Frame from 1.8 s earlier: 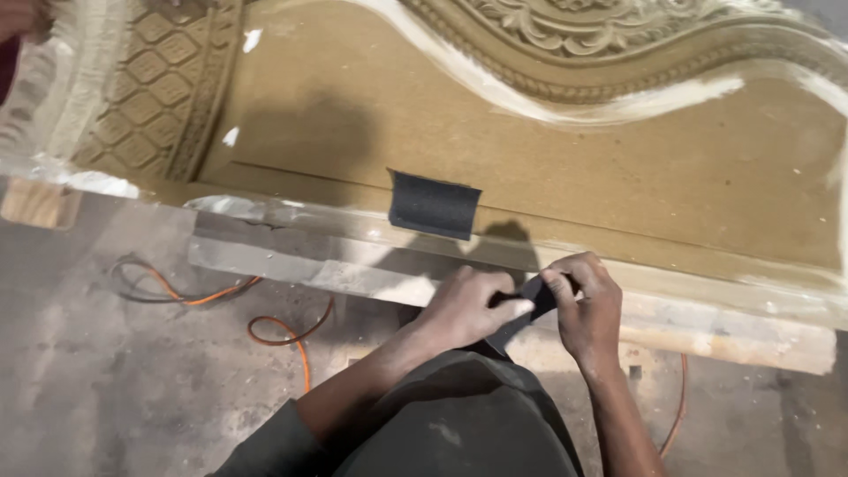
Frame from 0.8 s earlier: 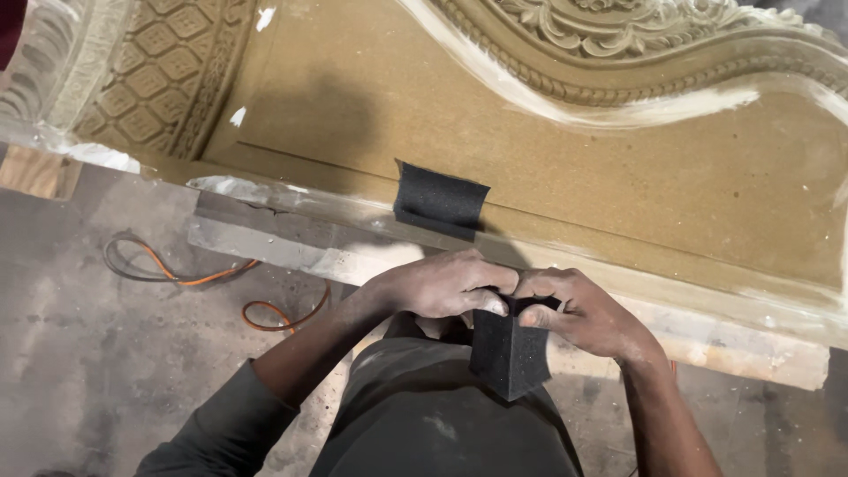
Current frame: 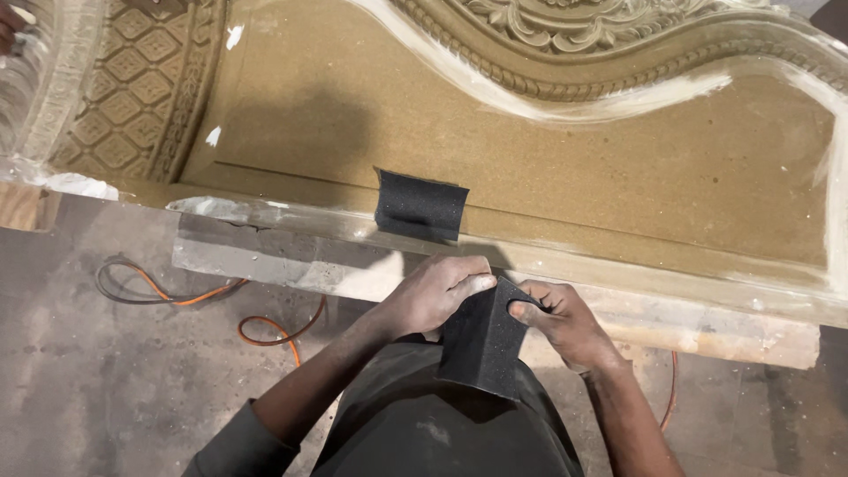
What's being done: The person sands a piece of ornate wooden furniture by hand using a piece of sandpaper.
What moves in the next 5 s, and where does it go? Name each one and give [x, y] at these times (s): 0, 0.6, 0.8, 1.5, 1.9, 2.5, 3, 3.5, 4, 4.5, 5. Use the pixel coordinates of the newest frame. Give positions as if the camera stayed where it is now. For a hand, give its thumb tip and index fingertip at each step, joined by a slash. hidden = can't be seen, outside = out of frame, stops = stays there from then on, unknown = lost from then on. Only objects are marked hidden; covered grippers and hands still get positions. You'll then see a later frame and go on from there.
black sandpaper piece with grey backing: [484, 337] [486, 305] [493, 282] [486, 256] [488, 258] [458, 238] [389, 220] [399, 241] [494, 275] [487, 313] [478, 320]
black sandpaper offcut: hidden [528, 281] [539, 267] [535, 243] [545, 252] [545, 239] [575, 216] [431, 216] stops
left hand: [490, 275]/[482, 281] [485, 260]/[491, 249] [484, 280]/[483, 229] [485, 265]/[498, 253] [498, 268]/[506, 245] [474, 246]/[470, 223] [405, 223]/[395, 204] [405, 250]/[403, 238] [456, 272]/[464, 254] [475, 287]/[491, 262] [474, 306]/[493, 285]
right hand: [512, 308]/[505, 310] [523, 299]/[539, 254] [535, 288]/[568, 256] [531, 282]/[530, 268] [540, 264]/[541, 248] [537, 250]/[548, 236] [572, 227]/[586, 213] [477, 192]/[472, 177] [509, 269]/[502, 262] [517, 299]/[499, 278] [512, 307]/[513, 278]

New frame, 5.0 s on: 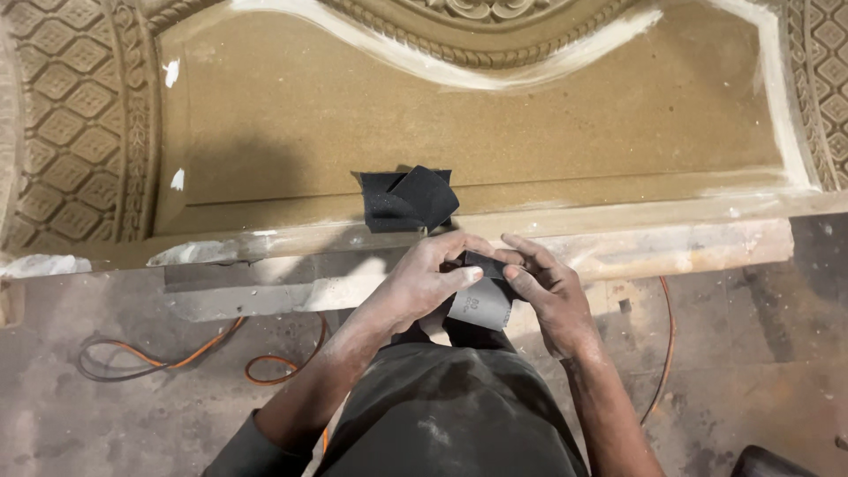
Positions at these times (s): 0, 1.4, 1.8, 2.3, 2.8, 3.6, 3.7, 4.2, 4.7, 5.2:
black sandpaper piece with grey backing: [482, 291] [627, 330] [728, 353] [802, 310] outside outside outside outside outside outside
left hand: [476, 278]/[488, 255] [634, 307]/[640, 301] [751, 341]/[745, 328] [830, 298]/[818, 298] outside outside outside outside outside outside
right hand: [511, 272]/[505, 245] [652, 322]/[640, 307] [746, 340]/[737, 334] [819, 308]/[805, 308] outside outside outside outside outside outside

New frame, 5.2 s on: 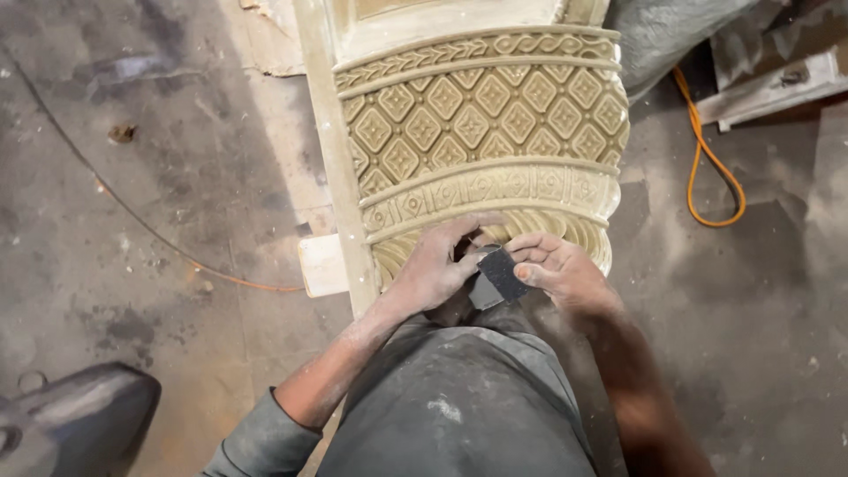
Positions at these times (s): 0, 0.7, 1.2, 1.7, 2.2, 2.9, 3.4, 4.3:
black sandpaper piece with grey backing: [498, 277] [541, 257] [542, 266] [548, 266] [552, 250] [543, 256] [541, 244] [541, 245]
left hand: [482, 259]/[499, 225] [536, 245]/[533, 231] [534, 239]/[528, 238] [536, 241]/[531, 235] [543, 265]/[537, 230] [518, 256]/[530, 240] [514, 257]/[532, 236] [536, 252]/[527, 236]
right hand: [520, 270]/[510, 252] [544, 246]/[539, 241] [545, 245]/[539, 237] [564, 241]/[557, 241] [563, 235]/[557, 229] [565, 252]/[553, 238] [559, 258]/[554, 243] [554, 243]/[546, 229]

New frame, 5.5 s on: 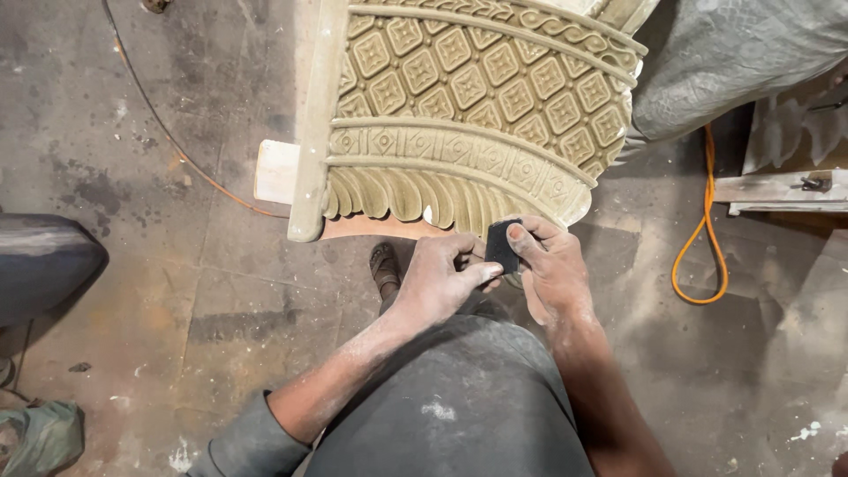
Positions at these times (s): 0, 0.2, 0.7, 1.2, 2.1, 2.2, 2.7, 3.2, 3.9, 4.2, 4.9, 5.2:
black sandpaper piece with grey backing: [504, 246] [504, 251] [500, 235] [508, 239] [492, 261] [495, 264] [491, 254] [501, 262] [429, 239] [397, 213] [404, 185] [399, 196]
left hand: [495, 267]/[490, 268] [495, 260]/[490, 249] [489, 245]/[487, 232] [495, 265]/[490, 258] [484, 244]/[479, 245] [484, 249]/[478, 250] [475, 228]/[475, 221] [484, 246]/[490, 239] [416, 234]/[420, 230] [377, 206]/[380, 203] [327, 166]/[341, 130] [332, 156]/[342, 126]
right hand: [515, 229]/[504, 225] [516, 233]/[508, 229] [512, 251]/[505, 244] [511, 254]/[507, 253] [499, 251]/[499, 249] [508, 256]/[502, 249] [501, 240]/[492, 239] [511, 254]/[502, 254] [433, 251]/[442, 247] [393, 228]/[396, 221] [395, 198]/[406, 193] [393, 209]/[401, 206]

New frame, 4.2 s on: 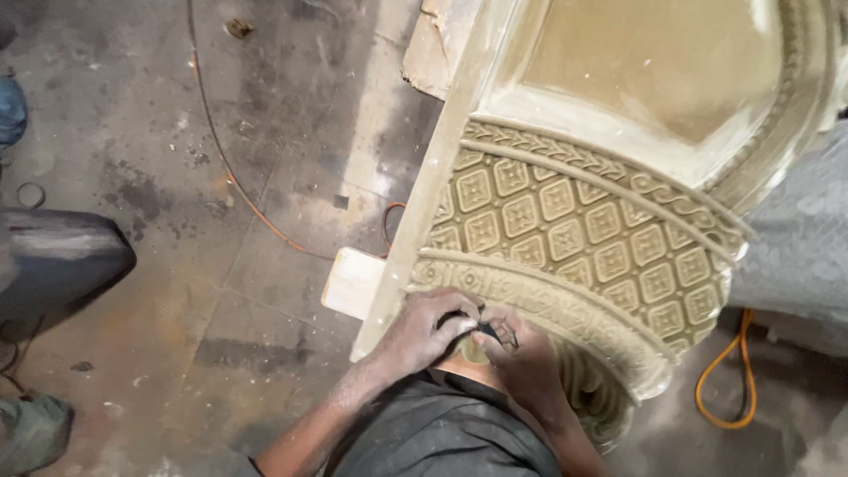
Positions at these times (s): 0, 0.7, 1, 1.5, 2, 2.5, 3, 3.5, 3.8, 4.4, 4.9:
black sandpaper piece with grey backing: [485, 327] [486, 289] [479, 300] [499, 276] [484, 288] [481, 295] [453, 310] [454, 272] [476, 264] [464, 252] [464, 244]
left hand: [471, 322]/[472, 316] [413, 260]/[439, 231] [419, 250]/[437, 224] [414, 246]/[426, 221] [424, 238]/[421, 193] [418, 235]/[426, 201] [390, 265]/[394, 232] [415, 217]/[411, 193] [422, 220]/[414, 199] [413, 203]/[404, 199] [420, 190]/[413, 183]
right hand: [475, 340]/[477, 331] [474, 301]/[486, 298] [473, 314]/[479, 310] [496, 288]/[498, 287] [476, 295]/[487, 284] [471, 294]/[478, 290] [448, 313]/[450, 308] [442, 281]/[452, 278] [466, 265]/[484, 259] [457, 247]/[462, 233] [458, 236]/[462, 226]

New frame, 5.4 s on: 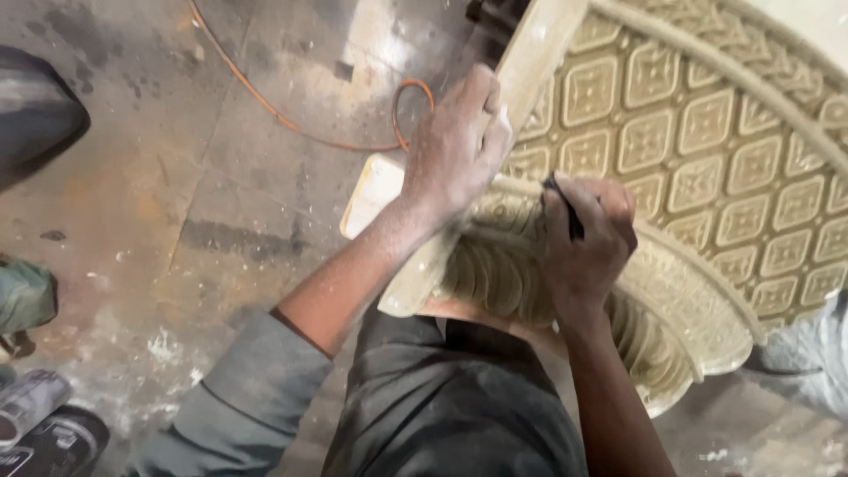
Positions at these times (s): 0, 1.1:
black sandpaper piece with grey backing: [563, 204] [557, 164]
right hand: [556, 183]/[561, 176] [535, 170]/[537, 151]

